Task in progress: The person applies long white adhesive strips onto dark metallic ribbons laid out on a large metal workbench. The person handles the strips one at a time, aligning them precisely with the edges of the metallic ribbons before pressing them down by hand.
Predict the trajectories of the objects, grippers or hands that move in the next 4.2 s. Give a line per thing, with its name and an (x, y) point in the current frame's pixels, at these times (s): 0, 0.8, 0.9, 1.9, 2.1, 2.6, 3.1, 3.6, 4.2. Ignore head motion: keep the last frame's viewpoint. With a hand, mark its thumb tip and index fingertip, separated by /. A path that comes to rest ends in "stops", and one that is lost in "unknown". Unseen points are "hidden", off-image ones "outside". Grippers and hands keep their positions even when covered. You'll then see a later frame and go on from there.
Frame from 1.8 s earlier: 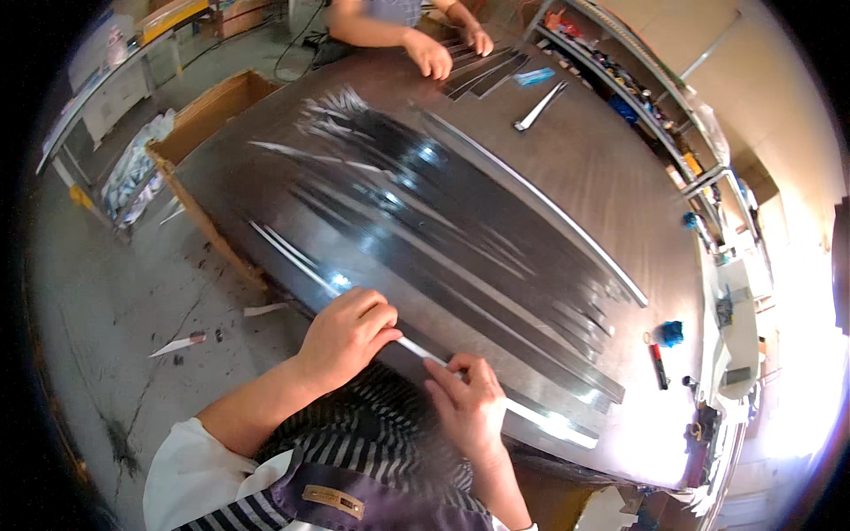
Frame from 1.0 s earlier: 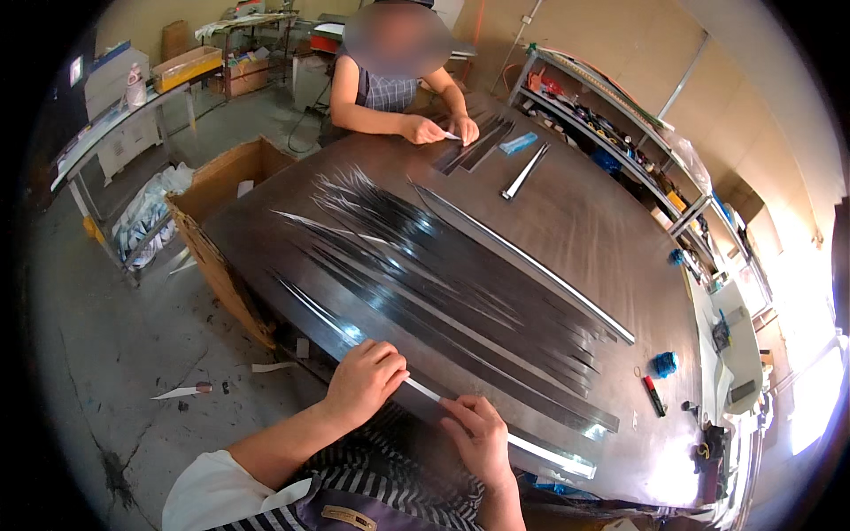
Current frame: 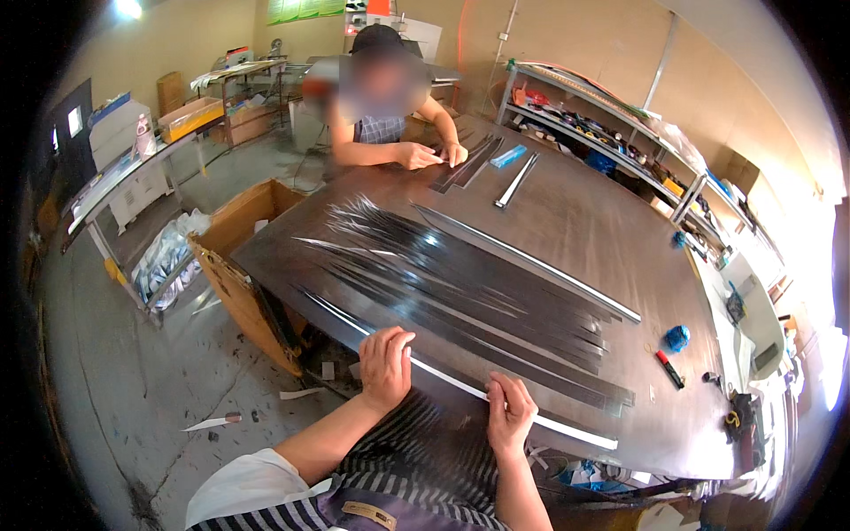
wide dark tapered ribbon: (462, 339) (462, 339) (462, 339) (462, 339) (462, 339) (462, 339) (462, 339) (462, 339) (521, 376)
left hand: (408, 349)/(410, 333) (414, 342)/(415, 323) (416, 342)/(416, 322) (432, 348)/(427, 327) (456, 345)/(454, 321) (452, 356)/(453, 332) (444, 361)/(448, 346) (433, 371)/(429, 366) (458, 348)/(464, 339)
right hand: (495, 385)/(493, 378) (468, 370)/(485, 358) (466, 369)/(484, 357) (461, 374)/(485, 355) (463, 375)/(485, 355) (454, 395)/(489, 357) (456, 396)/(483, 361) (589, 443)/(595, 440) (624, 416)/(628, 410)

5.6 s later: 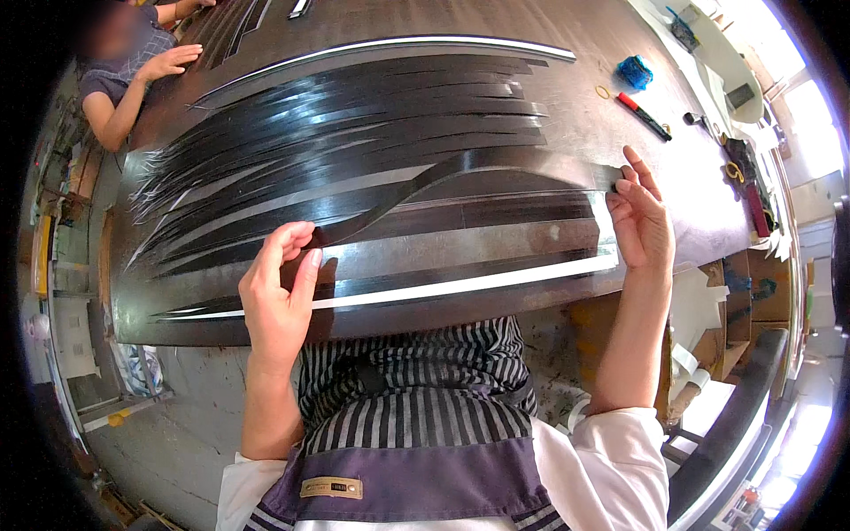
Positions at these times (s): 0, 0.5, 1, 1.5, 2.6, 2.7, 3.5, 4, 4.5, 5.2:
wide dark tapered ribbon: (432, 175) (445, 178) (398, 266) (394, 289) (400, 281) stops
narrow white-backed strip: hidden hidden (357, 163) (357, 163) (361, 184) (361, 184) (438, 263) (406, 288) (410, 300) (400, 306)
left hand: (309, 251)/(303, 227) (348, 253)/(429, 237) (168, 295)/(152, 276) (190, 306)/(151, 308) (260, 307)/(221, 295) (261, 307)/(224, 295) (372, 343)/(377, 236) (236, 309)/(250, 289) (269, 310)/(267, 306) (274, 310)/(272, 308)
right hand: (627, 180)/(626, 150) (722, 226)/(720, 181) (636, 257)/(647, 232) (614, 264)/(617, 243) (547, 146)/(558, 145) (546, 145)/(559, 144) (658, 325)/(657, 305) (640, 262)/(638, 252) (613, 267)/(620, 260) (614, 265)/(623, 259)

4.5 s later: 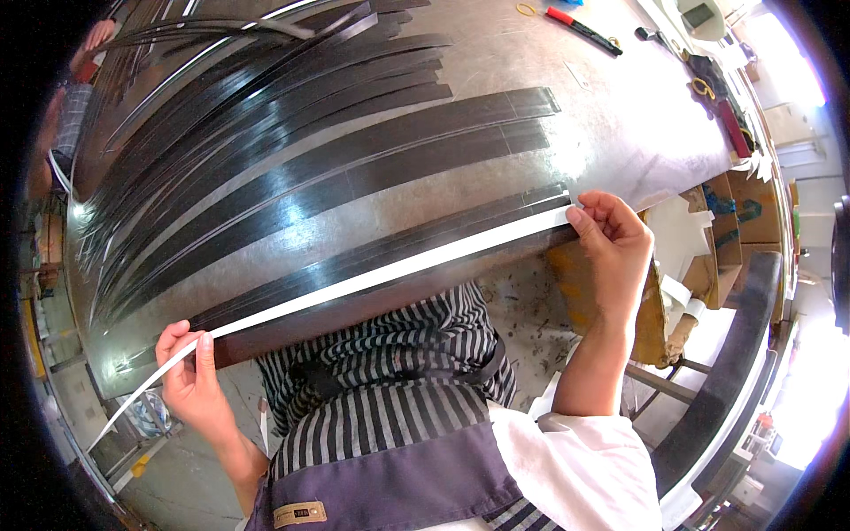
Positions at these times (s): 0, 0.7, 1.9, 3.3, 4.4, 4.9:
narrow white-backed strip: (359, 283) (347, 292) (309, 294) (281, 276) (305, 267) (341, 283)
left hand: (201, 338)/(199, 335) (206, 337)/(203, 336) (224, 332)/(213, 332) (156, 358)/(150, 359) (181, 338)/(169, 349) (182, 342)/(174, 346)
right hand: (571, 212)/(580, 201) (573, 209)/(584, 200) (591, 202)/(608, 188) (293, 336)/(268, 310) (285, 333)/(259, 312) (502, 213)/(490, 223)

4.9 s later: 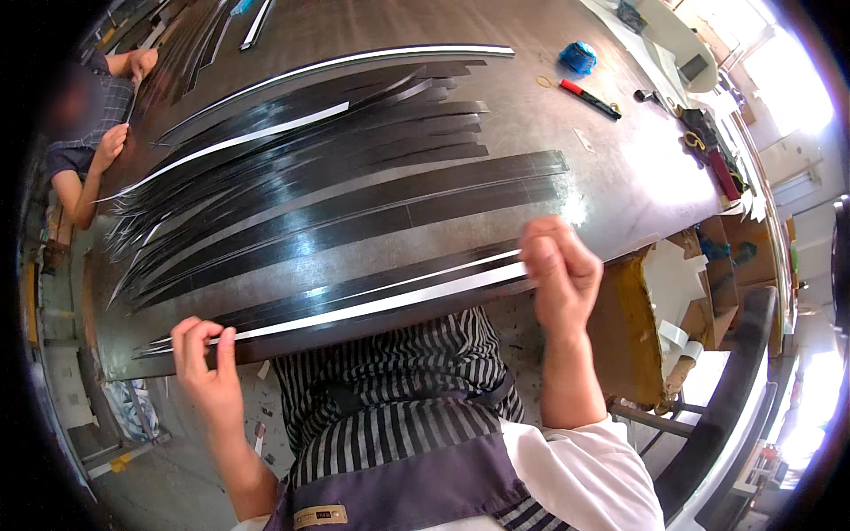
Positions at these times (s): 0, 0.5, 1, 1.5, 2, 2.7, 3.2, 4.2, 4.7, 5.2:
wide dark tapered ribbon: (359, 227) (359, 227) (365, 233) (397, 220) (327, 239) (325, 304) (348, 304) (358, 309) stops
narrow white-backed strip: hidden hidden hidden hidden hidden hidden (224, 212) (283, 188) (249, 187) (372, 284)
left hand: (222, 331)/(212, 333) (226, 320)/(217, 319) (307, 272)/(304, 250) (293, 286)/(304, 267) (215, 267)/(226, 247) (179, 339)/(131, 359) (414, 431)/(418, 402) (275, 350)/(276, 337) (315, 351)/(321, 314) (184, 331)/(196, 310)
right hand: (523, 240)/(513, 249) (538, 242)/(540, 232) (551, 192)/(559, 187) (593, 185)/(601, 178) (645, 189)/(639, 172) (578, 232)/(583, 220) (592, 204)/(587, 198) (484, 134)/(497, 135) (498, 142)/(493, 138) (615, 229)/(606, 219)

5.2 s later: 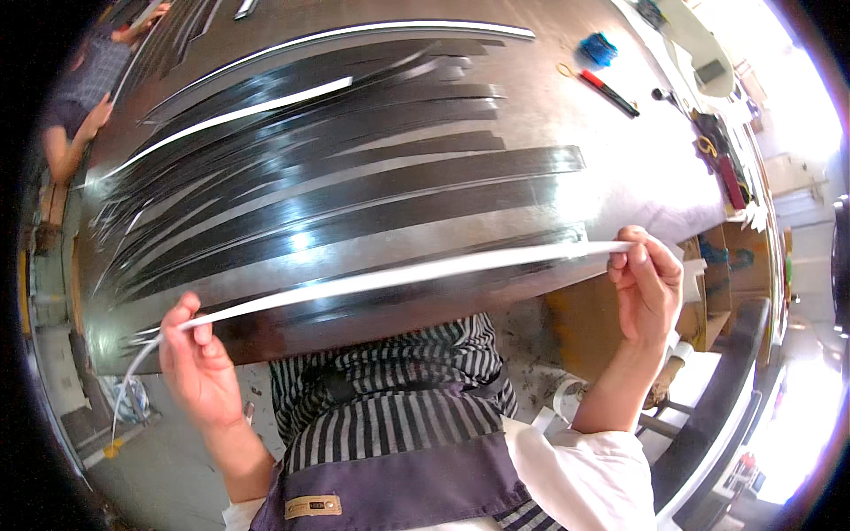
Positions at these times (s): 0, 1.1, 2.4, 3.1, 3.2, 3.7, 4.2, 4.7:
narrow white-backed strip: (372, 280) (384, 303) (310, 318) (322, 306) (322, 303) (302, 297) (308, 289) (308, 288)
left hand: (169, 333)/(181, 310) (223, 329)/(221, 331) (251, 329)/(239, 324) (258, 325)/(246, 322) (259, 325)/(246, 323) (167, 341)/(161, 340) (174, 343)/(166, 343) (152, 345)/(112, 331)
right hand: (635, 245)/(628, 233) (576, 249)/(584, 245) (590, 242)/(595, 239) (482, 271)/(463, 245) (378, 324)/(346, 301) (349, 327)/(328, 308) (357, 319)/(335, 304) (359, 317)/(339, 303)

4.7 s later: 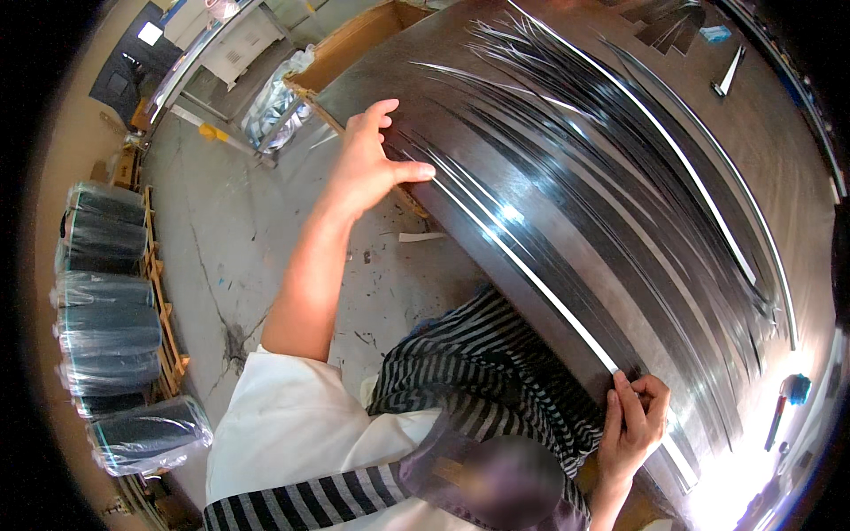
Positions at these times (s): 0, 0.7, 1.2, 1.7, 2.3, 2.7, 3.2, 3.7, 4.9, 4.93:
narrow white-backed strip: (545, 292) (558, 337) stops
wide dark tapered ribbon: (594, 239) (594, 239) (594, 239) (610, 301) (645, 322) (652, 324) (645, 318) (653, 288) (616, 239) (616, 235)
left hand: (430, 174)/(397, 107) (534, 247)/(523, 239) (571, 302)/(568, 296) (632, 328)/(643, 317) (634, 337)/(649, 318) (642, 403)/(660, 393) (671, 387)/(680, 386) (669, 349)/(687, 341) (560, 113)/(573, 103) (541, 98)/(553, 88)
right hand: (612, 395)/(620, 377) (608, 390)/(623, 374) (677, 465)/(687, 462) (716, 444)/(717, 456) (731, 467)/(740, 464) (746, 472)/(768, 466) (754, 483)/(765, 468) (749, 471)/(756, 459) (732, 439)/(734, 433) (733, 440)/(734, 433)

